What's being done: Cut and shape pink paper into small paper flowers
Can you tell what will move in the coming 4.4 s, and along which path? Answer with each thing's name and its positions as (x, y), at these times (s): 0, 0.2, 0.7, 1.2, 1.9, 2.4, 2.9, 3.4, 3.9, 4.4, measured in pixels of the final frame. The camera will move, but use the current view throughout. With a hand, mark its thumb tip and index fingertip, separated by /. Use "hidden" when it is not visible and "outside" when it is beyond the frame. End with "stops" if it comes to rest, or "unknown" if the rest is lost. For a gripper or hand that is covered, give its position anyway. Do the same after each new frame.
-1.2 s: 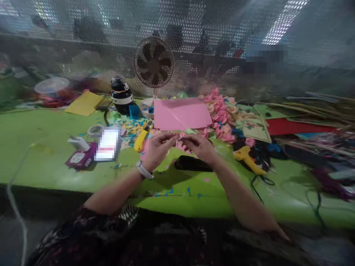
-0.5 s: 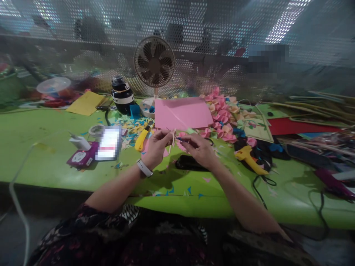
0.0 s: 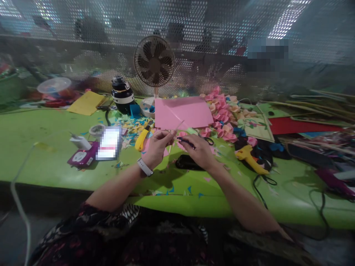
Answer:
thin pale green strip: (173, 138) (170, 138) (175, 135) (175, 136) (176, 134) (178, 133) (178, 133) (179, 133) (171, 138) (171, 140)
left hand: (177, 132)/(172, 140) (179, 133)/(176, 135) (178, 134)/(176, 138) (178, 133)/(177, 136) (178, 134)/(177, 137) (179, 134)/(178, 135) (178, 134)/(176, 137) (179, 135)/(179, 134) (173, 130)/(172, 131) (174, 129)/(172, 131)
right hand: (180, 142)/(178, 140) (182, 141)/(180, 139) (181, 144)/(181, 144) (182, 141)/(179, 138) (182, 141)/(179, 139) (182, 141)/(178, 138) (181, 141)/(179, 144) (184, 137)/(183, 145) (181, 141)/(182, 142) (183, 143)/(184, 144)

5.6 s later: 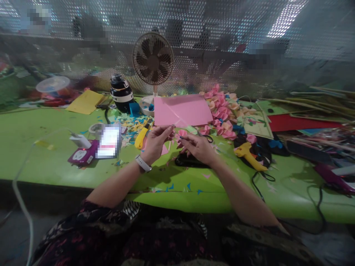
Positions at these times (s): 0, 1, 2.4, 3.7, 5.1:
thin pale green strip: (172, 132) (172, 133) (180, 135) (186, 136) (180, 135)
slim blue craft tool: (187, 140) (185, 140) (195, 132) (203, 132) (191, 140)
left hand: (174, 128)/(172, 128) (172, 127)/(171, 128) (178, 135)/(177, 139) (184, 140)/(185, 141) (181, 135)/(180, 136)
right hand: (179, 141)/(180, 144) (179, 143)/(182, 147) (186, 136)/(187, 141) (191, 132)/(190, 135) (182, 138)/(186, 147)

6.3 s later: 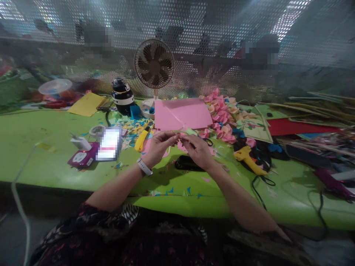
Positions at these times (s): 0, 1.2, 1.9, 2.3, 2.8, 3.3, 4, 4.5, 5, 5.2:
thin pale green strip: (179, 134) (178, 135) (179, 134) (179, 134) (178, 136) (180, 134) (178, 136) (173, 141) stops

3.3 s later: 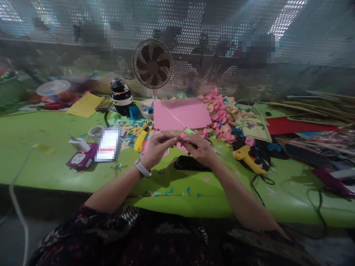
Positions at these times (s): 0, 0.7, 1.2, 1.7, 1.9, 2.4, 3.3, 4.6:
thin pale green strip: (179, 134) (177, 136) (172, 141) (175, 139) (173, 140) (173, 140) (176, 138) (176, 136)

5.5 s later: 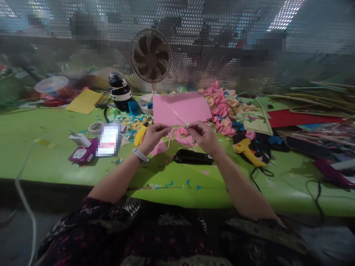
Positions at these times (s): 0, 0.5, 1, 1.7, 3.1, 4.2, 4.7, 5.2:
thin pale green strip: (177, 126) (174, 139) (175, 141) (173, 136) (180, 128) (177, 130) hidden hidden
slim blue craft tool: (194, 128) (195, 127) (204, 128) (201, 141) hidden hidden hidden hidden
small pink paper flower: hidden hidden hidden hidden (179, 135) (179, 135) (178, 136) (171, 132)
left hand: (173, 128)/(170, 129) (176, 140)/(175, 142) (175, 142)/(176, 142) (172, 135)/(173, 136) (174, 134)/(175, 133) (174, 137)/(174, 130) (177, 140)/(175, 138) (174, 132)/(168, 133)
right hand: (186, 129)/(186, 130) (187, 128)/(187, 129) (202, 130)/(200, 130) (199, 136)/(199, 138) (188, 136)/(185, 136) (182, 135)/(182, 134) (178, 135)/(180, 135) (186, 131)/(185, 130)

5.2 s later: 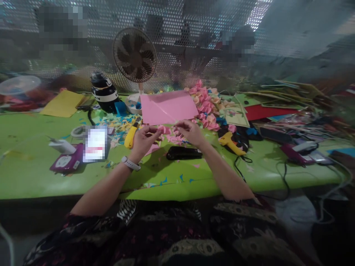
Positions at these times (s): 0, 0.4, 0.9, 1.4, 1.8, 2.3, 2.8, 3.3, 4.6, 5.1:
yellow hot glue gun: (229, 141) (229, 141) (227, 138) (245, 130) (242, 119) (233, 114) (185, 122) (177, 130) stops
right hand: (176, 128)/(175, 128) (213, 132)/(213, 130) (227, 146)/(232, 136) (238, 133)/(241, 130) (230, 125)/(228, 124) (222, 120)/(226, 118) (181, 130)/(181, 127) (174, 140)/(174, 133) stops

